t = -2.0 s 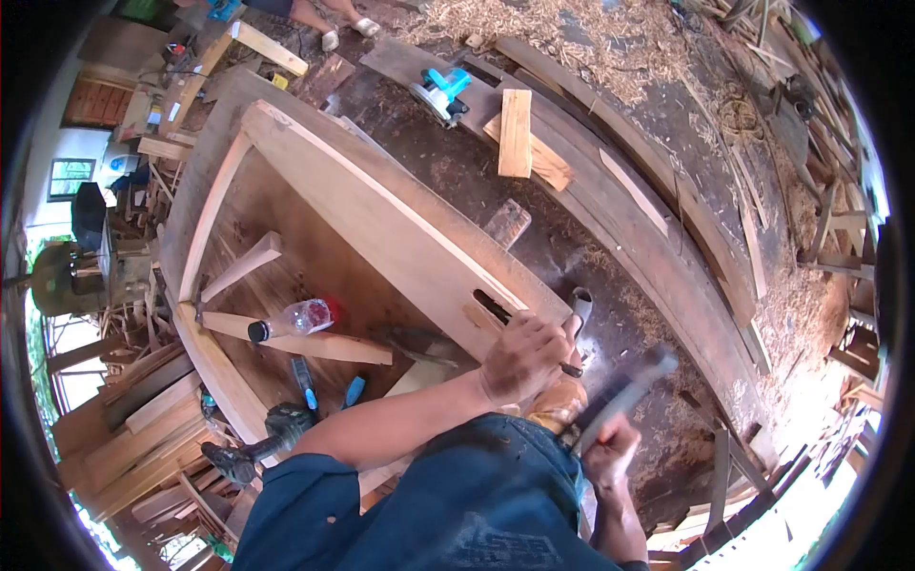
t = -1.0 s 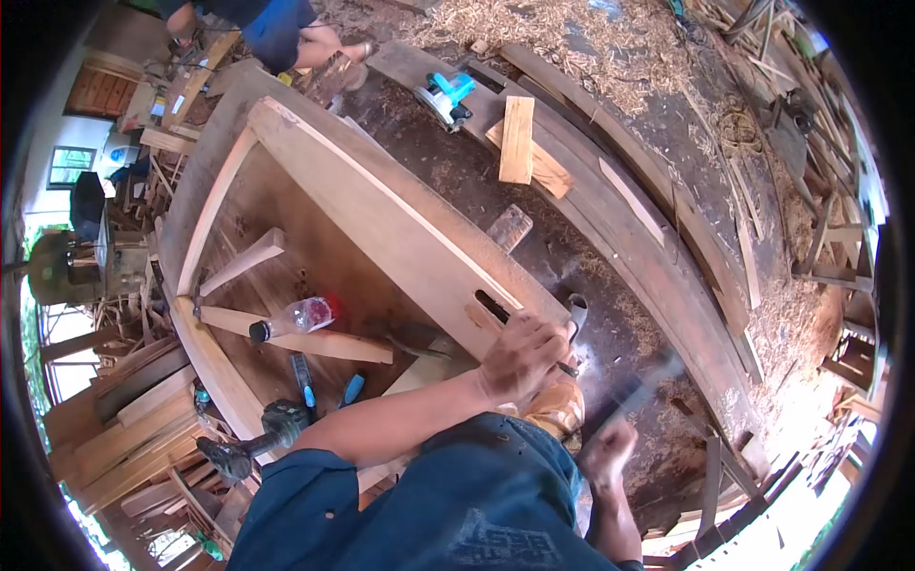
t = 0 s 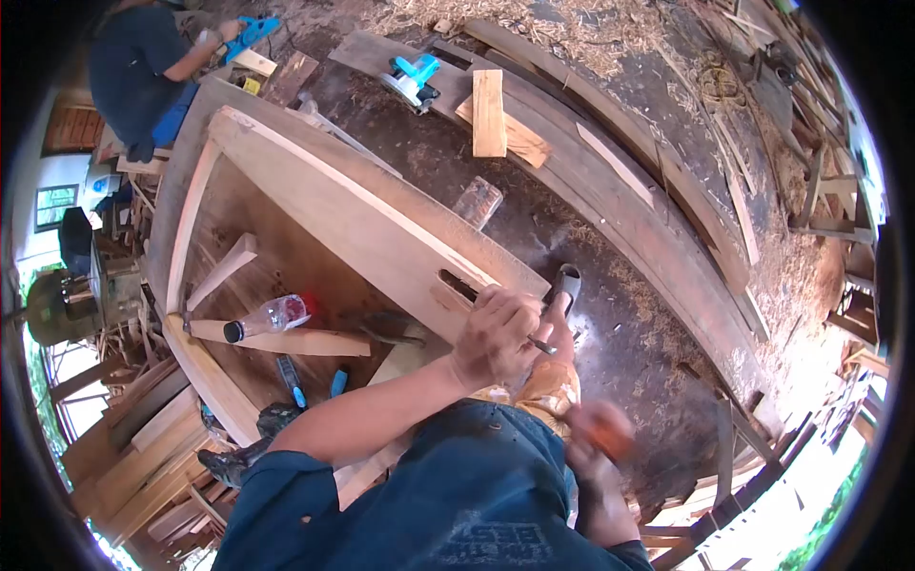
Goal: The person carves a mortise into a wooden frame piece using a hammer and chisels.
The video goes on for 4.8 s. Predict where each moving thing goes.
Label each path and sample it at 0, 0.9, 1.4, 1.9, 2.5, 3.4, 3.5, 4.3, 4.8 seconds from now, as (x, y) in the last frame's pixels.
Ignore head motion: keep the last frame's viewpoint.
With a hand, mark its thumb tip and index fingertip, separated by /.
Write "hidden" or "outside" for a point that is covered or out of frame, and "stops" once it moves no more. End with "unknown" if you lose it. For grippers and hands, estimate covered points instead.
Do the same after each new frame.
orange and black claw hammer: (603, 431) (598, 389) (589, 397) (611, 475) (624, 479) (598, 430) (553, 380) (561, 376) (627, 343)
narrow all-metal chisel: (529, 337) (521, 336) (518, 336) (519, 339) (516, 338) (513, 331) (510, 334) (510, 328) (351, 267)
left hand: (546, 331)/(533, 326) (543, 330)/(530, 325) (560, 328)/(543, 325) (559, 322)/(546, 323) (550, 321)/(531, 320) (543, 309)/(524, 307) (545, 320)/(529, 314) (534, 306)/(531, 295) (357, 227)/(389, 229)
right hand: (573, 395)/(571, 410) (575, 390)/(577, 383) (560, 404)/(559, 417) (570, 432)/(565, 426) (579, 425)/(580, 437) (551, 398)/(554, 400) (543, 387)/(550, 385) (543, 382)/(544, 386) (600, 345)/(606, 357)

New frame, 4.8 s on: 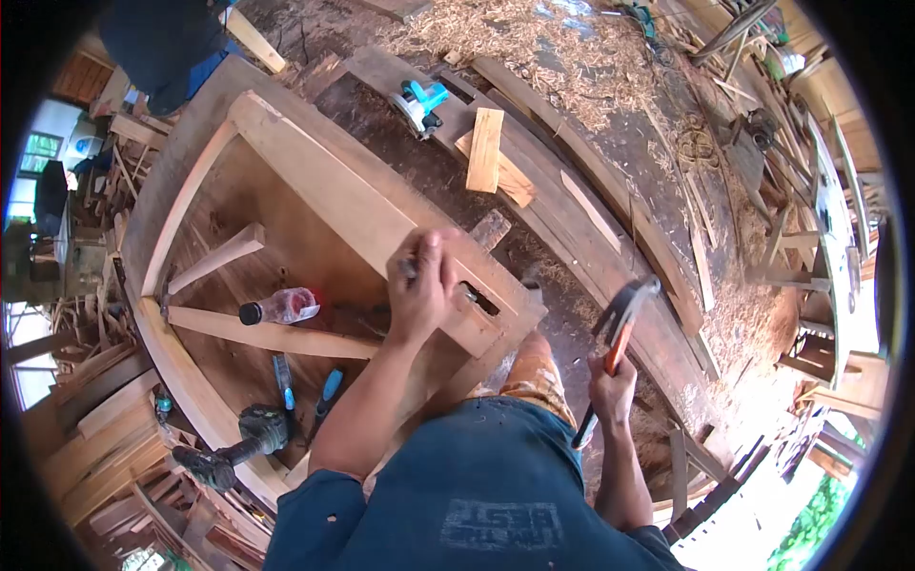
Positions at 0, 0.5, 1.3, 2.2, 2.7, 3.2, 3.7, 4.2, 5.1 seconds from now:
orange and black claw hammer: (615, 357) (476, 207) (339, 194) (350, 198) stops
narrow all-metal chisel: (415, 268) (380, 317) hidden hidden hidden hidden hidden hidden hidden
dark green-handled pliers: hidden hidden (384, 334) (442, 281) (449, 284) (473, 297) (457, 285) (458, 324) (499, 229)
left hand: (431, 234)/(453, 241) (389, 280)/(410, 295) (382, 353)/(370, 334) (476, 320)/(461, 304) (482, 311)/(459, 295) (494, 318)/(480, 300) (476, 304)/(459, 286) (453, 326)/(417, 297) (457, 335)/(450, 323)
right hand: (592, 359)/(596, 370) (481, 215)/(477, 197) (372, 223)/(356, 195) (433, 263)/(432, 252) (440, 267)/(424, 259) (454, 286)/(434, 277) (499, 358)/(421, 258) (456, 342)/(473, 321) (509, 204)/(495, 134)

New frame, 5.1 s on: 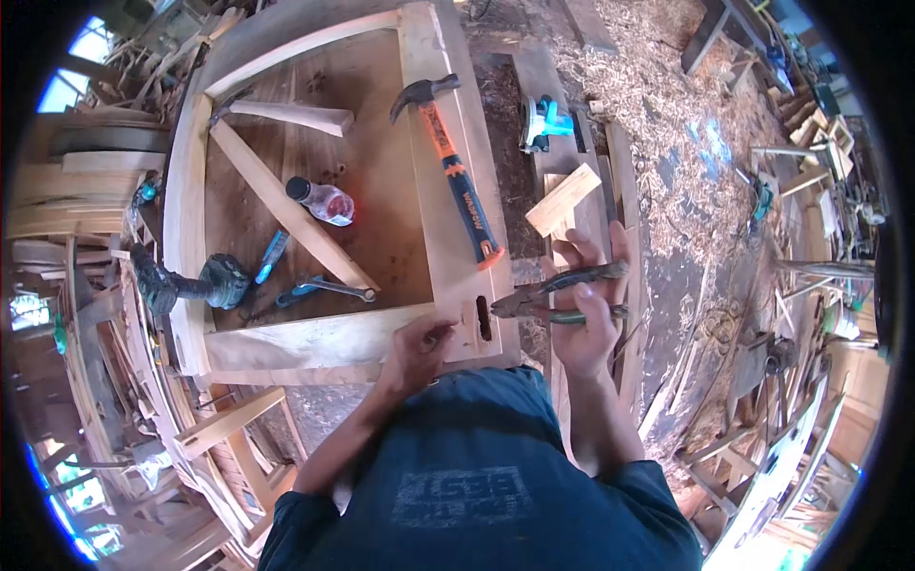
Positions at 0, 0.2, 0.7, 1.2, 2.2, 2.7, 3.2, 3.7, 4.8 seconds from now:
dark green-handled pliers: (558, 294) (544, 292) (404, 297) (295, 316) (290, 297) stops
blue and black screwdriver: (293, 295) (293, 295) (293, 295) (293, 295) (302, 284) (286, 282) (511, 381) (515, 365) (506, 381)
left hand: (449, 335)/(450, 321) (462, 332)/(454, 303) (390, 325)/(384, 302) (285, 337)/(285, 318) (296, 299)/(295, 283) (292, 297)/(290, 273) (523, 423)/(542, 399) (540, 423)/(557, 386) (534, 434)/(540, 425)
right hand: (583, 287)/(609, 224) (554, 287)/(579, 217) (459, 271)/(460, 237) (467, 295)/(467, 278) (383, 288)/(382, 270) (540, 309)/(538, 301) (526, 486)/(542, 453) (544, 451)/(556, 429) (500, 472)/(510, 458)

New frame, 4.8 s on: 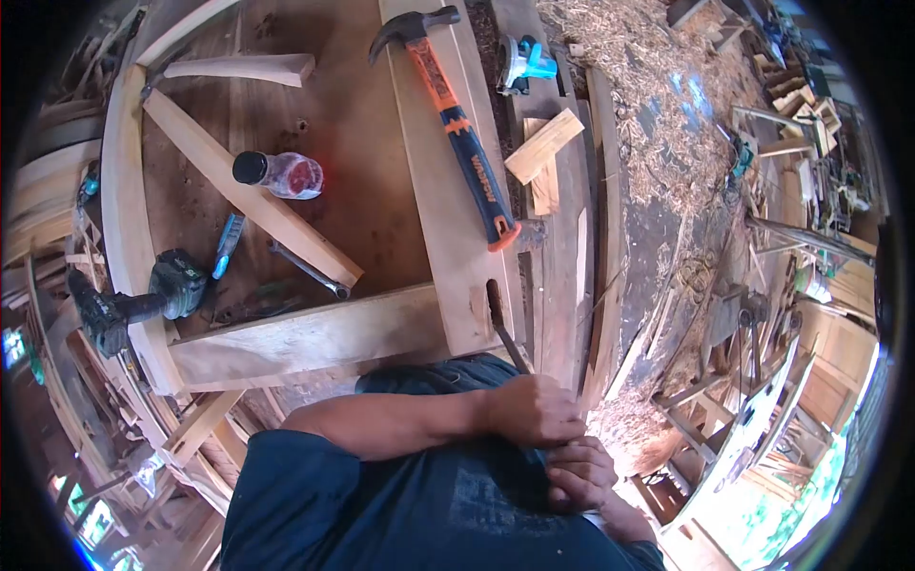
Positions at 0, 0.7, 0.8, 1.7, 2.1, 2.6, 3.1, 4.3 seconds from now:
blue and black screwdriver: (532, 383) (517, 378) (516, 381) (546, 367) (544, 381) (518, 381) (523, 371) (573, 387)
left hand: (564, 437)/(570, 429) (547, 432)/(552, 427) (545, 433)/(549, 428) (492, 345)/(493, 311) (492, 345)/(494, 316) (491, 347)/(501, 311) (490, 345)/(504, 286) (496, 344)/(504, 307)
right hand: (540, 488)/(550, 475) (531, 464)/(536, 462) (532, 461)/(536, 462) (542, 394)/(544, 380) (546, 427)/(550, 401) (510, 415)/(531, 370) (507, 409)/(532, 365) (549, 417)/(572, 390)

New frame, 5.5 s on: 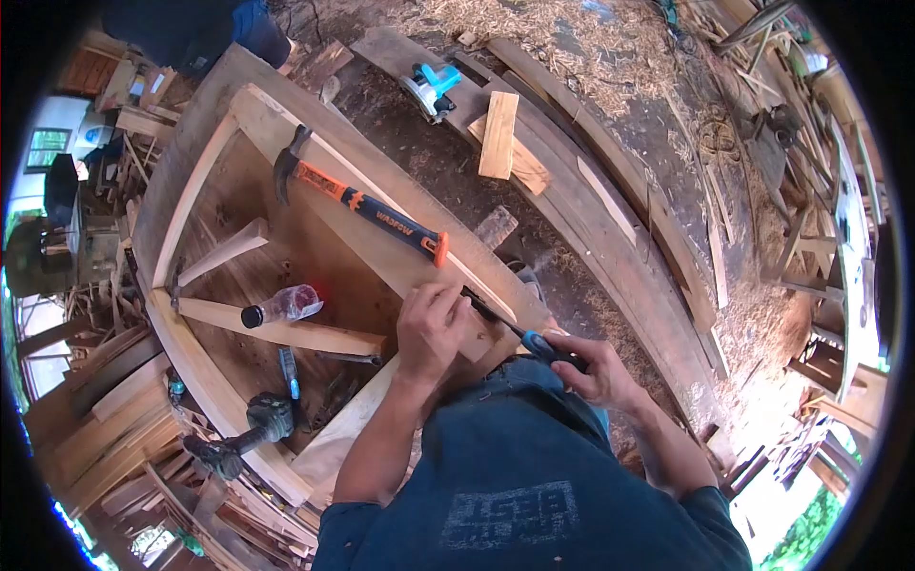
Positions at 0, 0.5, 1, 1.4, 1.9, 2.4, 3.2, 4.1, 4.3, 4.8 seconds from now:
blue and black screwdriver: (533, 341) (528, 344) (558, 343) (565, 310) (576, 277) (576, 272) (516, 328) (473, 288) (447, 288) (561, 264)
left hand: (466, 302)/(460, 286) (463, 300)/(461, 287) (465, 312)/(463, 291) (474, 300)/(467, 292) (473, 294)/(466, 289) (467, 301)/(465, 304) (436, 437)/(430, 445) (441, 350)/(440, 370) (441, 350)/(438, 367) (481, 370)/(471, 335)
right hand: (556, 368)/(546, 341) (551, 371)/(544, 344) (588, 375)/(580, 343) (595, 331)/(584, 301) (611, 293)/(598, 268) (617, 285)/(599, 257) (528, 375)/(515, 347) (416, 301)/(439, 308) (363, 255)/(397, 268) (502, 270)/(520, 262)

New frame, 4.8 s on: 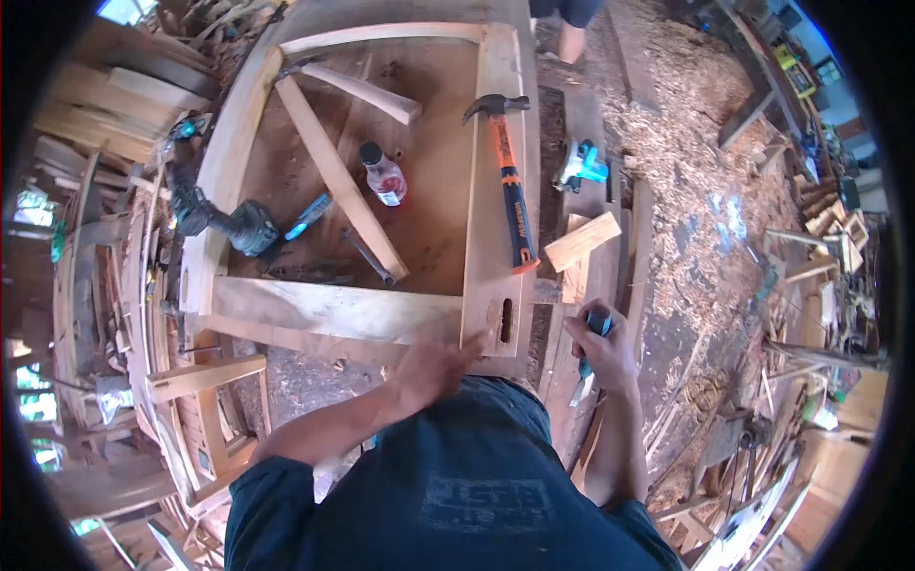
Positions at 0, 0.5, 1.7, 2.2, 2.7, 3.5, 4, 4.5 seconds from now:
orange and black claw hammer: (509, 176) (509, 176) (509, 176) (509, 176) (503, 158) (354, 348) (312, 291) (330, 279)
blue and black screwdriver: (589, 350) (527, 335) (307, 216) (287, 220) stops
cordless drill: (219, 217) (219, 217) (219, 217) (219, 217) (219, 217) (218, 163) (230, 136) (230, 136)
rectangular wooden frame: (493, 186) (493, 186) (493, 186) (493, 186) (493, 186) (493, 186) (372, 159) (407, 158)
left hand: (462, 364)/(480, 336) (420, 403)/(414, 403) (304, 443)/(307, 445) (278, 422)/(278, 426) (225, 381)/(216, 373) (225, 200)/(228, 180) (189, 235)/(181, 210) (190, 293)/(182, 276)
right hand: (568, 317)/(580, 323) (528, 280)/(526, 283) (319, 210)/(317, 207) (288, 251)/(299, 245) (489, 204)/(519, 193) (330, 381)/(341, 390) (298, 316)/(306, 309) (366, 195)/(406, 179)

